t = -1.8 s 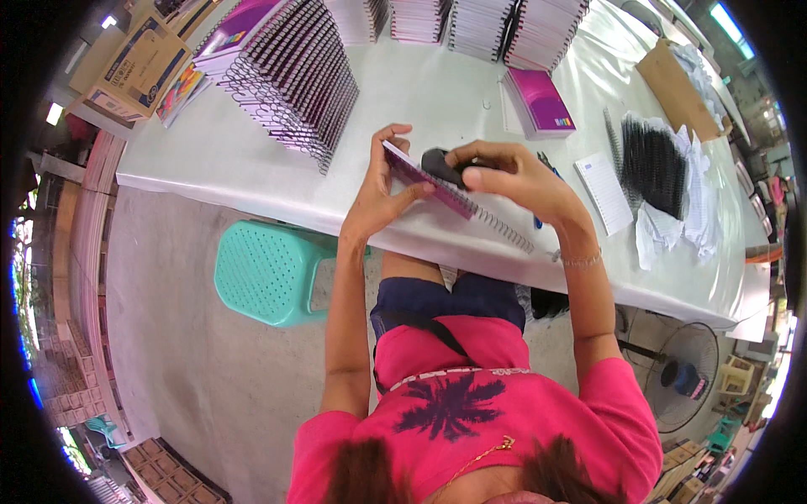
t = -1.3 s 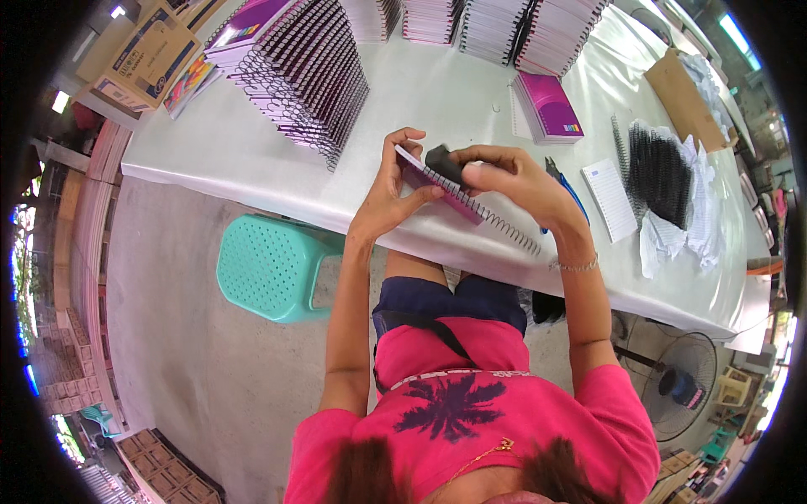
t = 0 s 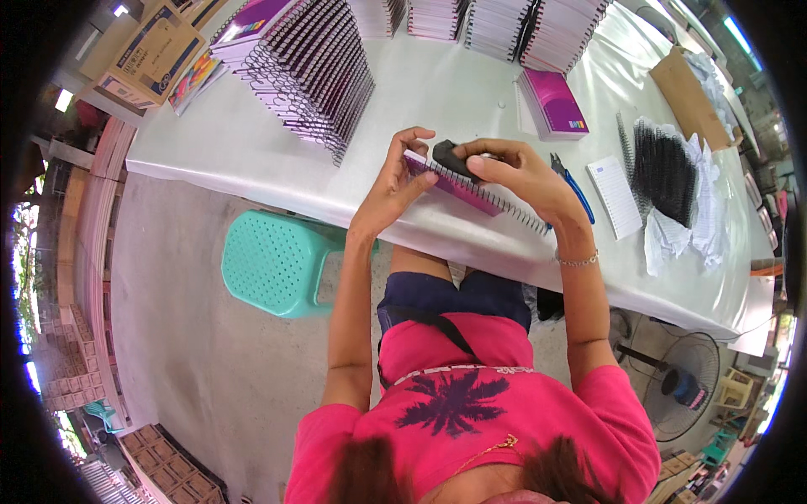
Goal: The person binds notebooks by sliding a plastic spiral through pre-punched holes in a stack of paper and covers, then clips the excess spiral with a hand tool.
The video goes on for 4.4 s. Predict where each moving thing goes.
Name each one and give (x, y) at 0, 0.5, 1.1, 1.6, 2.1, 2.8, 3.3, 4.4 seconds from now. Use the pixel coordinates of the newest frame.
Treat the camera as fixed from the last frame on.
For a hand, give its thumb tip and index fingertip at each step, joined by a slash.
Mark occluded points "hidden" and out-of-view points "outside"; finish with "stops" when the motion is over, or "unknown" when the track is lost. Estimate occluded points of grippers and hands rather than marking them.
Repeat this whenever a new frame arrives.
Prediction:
purple notebook: (453, 185) (458, 195) (468, 152) (467, 169) (468, 159) (478, 171) (480, 169) outside
black rubber pad: (455, 160) (453, 155) (465, 126) stops
blue-handled cutters: (567, 186) (567, 186) (558, 185) (511, 202) (480, 200) (483, 199) (463, 214) (550, 191)
black spiral coil: (482, 194) (475, 190) (483, 139) (480, 146) (478, 144) (490, 153) (486, 151) outside
left hand: (438, 181)/(426, 135) (437, 179)/(428, 141) (457, 158)/(446, 147) (444, 160)/(436, 160) (441, 158)/(438, 160) (447, 169)/(447, 160) (441, 180)/(448, 159) unknown
right hand: (463, 164)/(455, 159) (453, 161)/(454, 158) (542, 192)/(568, 161) (495, 207)/(506, 167) (469, 216)/(477, 177) (474, 217)/(481, 178) (455, 227)/(460, 187) (448, 274)/(435, 262)

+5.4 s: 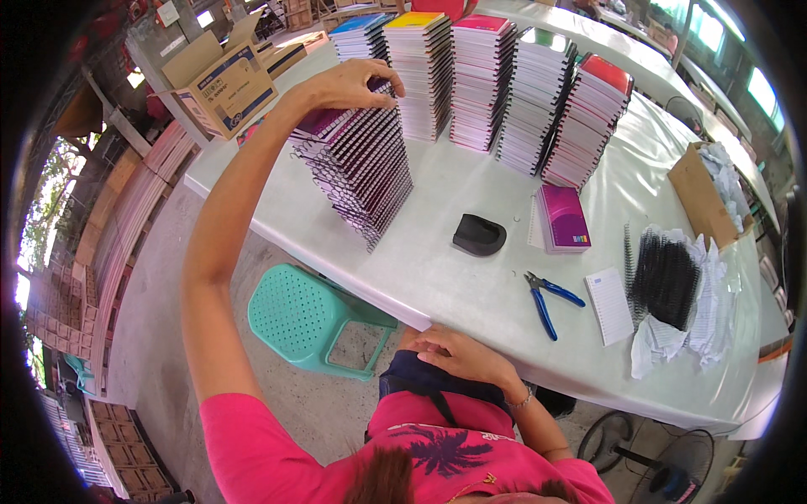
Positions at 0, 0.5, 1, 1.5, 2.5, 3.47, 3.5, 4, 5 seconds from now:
purple notebook: (566, 215) (566, 215) (566, 215) (566, 215) (566, 215) (568, 214) (569, 214) (549, 226) (453, 254)
left hand: (395, 108)/(399, 94) (398, 99)/(353, 73) (424, 99)/(389, 45) (485, 129)/(481, 133) (471, 156)/(475, 154) (502, 238)/(506, 190) (509, 233)/(510, 185) (535, 218)/(536, 210) (496, 268)/(470, 251)
right hand: (421, 358)/(412, 349) (407, 357)/(395, 349) (401, 335)/(386, 333) (400, 296)/(366, 298) (409, 328)/(383, 329) (577, 218)/(581, 220) (579, 218)/(583, 219) (597, 253)/(605, 243) (681, 312)/(690, 317)

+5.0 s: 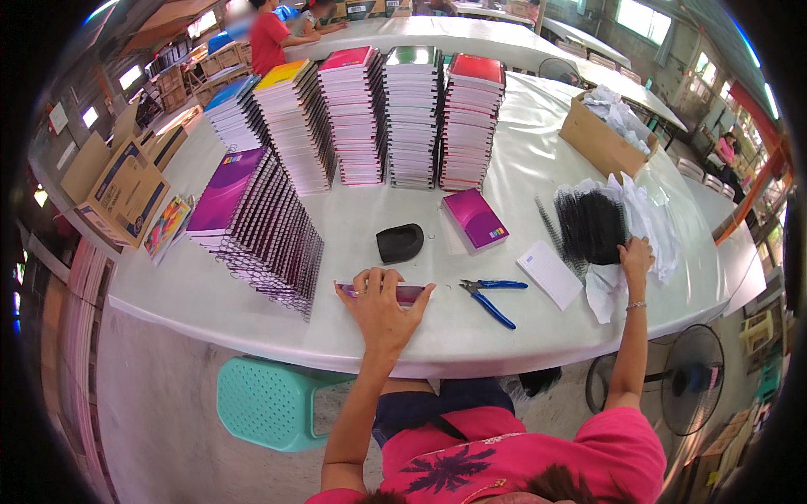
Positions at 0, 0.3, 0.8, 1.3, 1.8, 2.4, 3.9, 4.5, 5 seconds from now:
black rubber pad: (400, 243) (400, 243) (400, 243) (400, 243) (400, 243) (400, 243) (407, 238) (432, 289) (432, 271)
black spiral coil: hidden (609, 243) (613, 230) (496, 226) (469, 266) (465, 275) (462, 299) (452, 307) (464, 305)
left hand: (431, 289)/(399, 284) (429, 289)/(399, 279) (425, 288)/(399, 276) (422, 280)/(397, 270) (422, 280)/(397, 269) (421, 280)/(396, 268) (409, 300)/(368, 275) (409, 303)/(366, 277) (414, 305)/(370, 278)
right hand: (620, 246)/(630, 246) (622, 246)/(628, 245) (635, 226)/(635, 222) (542, 215)/(534, 205) (450, 269)/(449, 260) (437, 274)/(437, 267) (406, 261)/(415, 230) (443, 291)/(433, 282) (449, 295)/(436, 272)

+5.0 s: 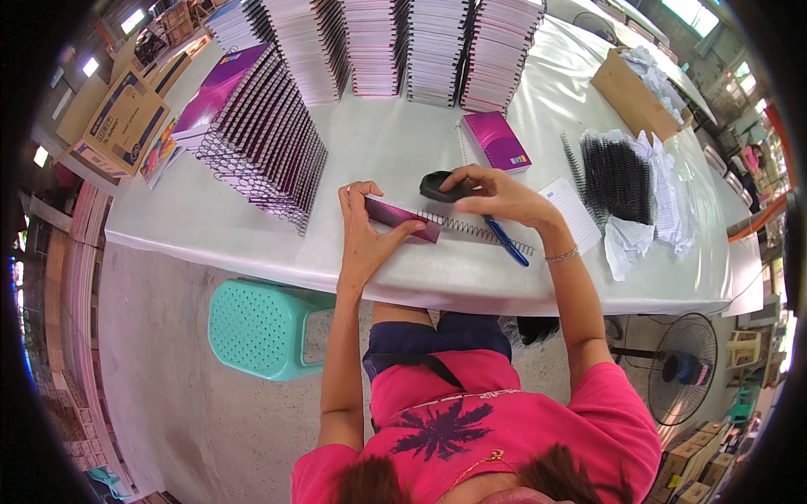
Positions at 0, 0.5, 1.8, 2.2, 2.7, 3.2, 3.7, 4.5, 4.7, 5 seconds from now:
black rubber pad: (446, 188) (449, 204) (429, 195) (414, 219) (411, 192) (417, 192) stops
blue-handled cutters: (504, 231) (504, 231) (504, 231) (504, 231) (504, 231) (509, 229) (413, 253) (433, 273) (445, 268) (503, 210)
purple notebook: (401, 219) (402, 217) (405, 225) (400, 225) (411, 223) (429, 215) (432, 214) (432, 215) (423, 217) (230, 95)
black spiral coil: (477, 232) (456, 235) (442, 234) (442, 238) (426, 221) (438, 197) (439, 199) (432, 200) (426, 198) (369, 163)
left hand: (422, 226)/(376, 191) (421, 228)/(373, 186) (421, 236)/(369, 175) (424, 234)/(368, 175) (427, 230)/(375, 179) (400, 206)/(388, 198) (396, 218)/(397, 204) (395, 237)/(400, 212) (393, 228)/(391, 208) (197, 82)/(178, 76)
right hand: (461, 218)/(449, 192) (459, 225)/(447, 211) (441, 217)/(431, 195) (438, 251)/(416, 218) (428, 208)/(420, 188) (507, 234)/(513, 208) (413, 265)/(417, 231) (431, 249)/(414, 252) (434, 257)/(429, 244) (493, 215)/(495, 193)

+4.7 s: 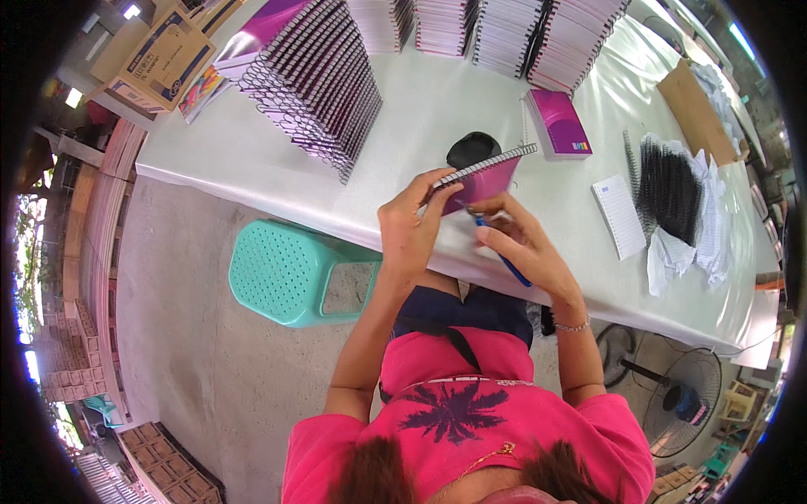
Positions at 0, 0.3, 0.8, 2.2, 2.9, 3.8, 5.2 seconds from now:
blue-handled cutters: (496, 242) (560, 194) (566, 201) stops
purple notebook: (477, 184) (288, 25) (276, 14) stops
purple notebook: (560, 122) (560, 122) (565, 121) (465, 188) (452, 193) (454, 194) (454, 185)
black spiral coil: (483, 165) (431, 117) (296, 25) stops
black spiral coil: hidden hidden hidden hidden (682, 203) (688, 177) (543, 193)
left hand: (445, 189)/(447, 167) (253, 3)/outside (227, 26)/(223, 35) (440, 183)/(451, 171) (490, 217)/(461, 187) (492, 205)/(470, 187) (473, 191)/(462, 173)
right hand: (483, 227)/(480, 213) (546, 197)/(553, 175) (573, 139)/(579, 127) (682, 205)/(686, 219) (685, 222)/(692, 225) (710, 198)/(706, 184) (511, 193)/(513, 186)

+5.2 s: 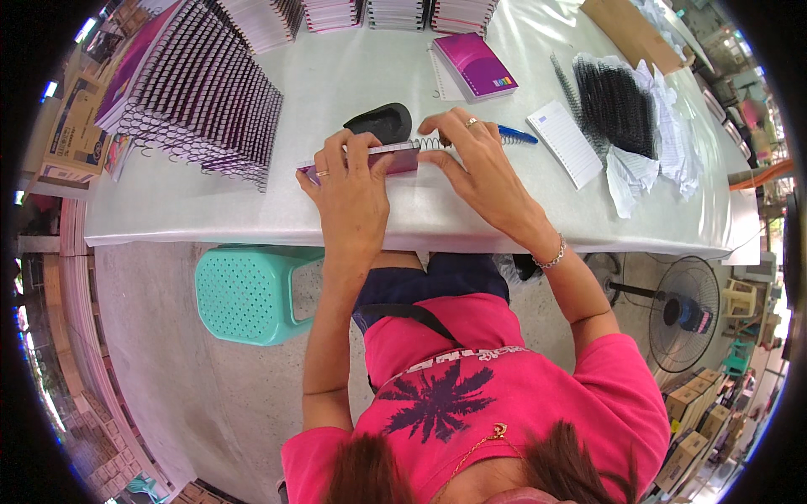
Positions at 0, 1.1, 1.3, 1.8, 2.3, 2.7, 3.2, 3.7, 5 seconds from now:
black rubber pad: (380, 123) (397, 128) (407, 166) (401, 157) (403, 147) (402, 153) (392, 160) (418, 129) (427, 120)
purple notebook: (359, 163) (341, 179) (342, 179) (346, 176) (356, 175) (356, 176) (361, 178) (365, 176) (369, 178)
black spiral coil: (467, 141) (446, 184) (449, 203) (434, 204) (435, 190) (425, 196) (444, 208) (436, 184) (413, 150)
left hand: (391, 160)/(373, 145) (376, 188)/(322, 157) (378, 188)/(325, 158) (380, 187)/(328, 153) (385, 192)/(336, 150) (384, 191)/(337, 152) (393, 199)/(347, 157) (389, 187)/(345, 154) (375, 174)/(352, 160)
right hand: (430, 152)/(431, 143) (420, 143)/(403, 133) (453, 184)/(424, 171) (424, 185)/(411, 167) (420, 173)/(408, 157) (424, 172)/(407, 161) (417, 190)/(401, 171) (417, 157)/(413, 132) (384, 164)/(375, 156)

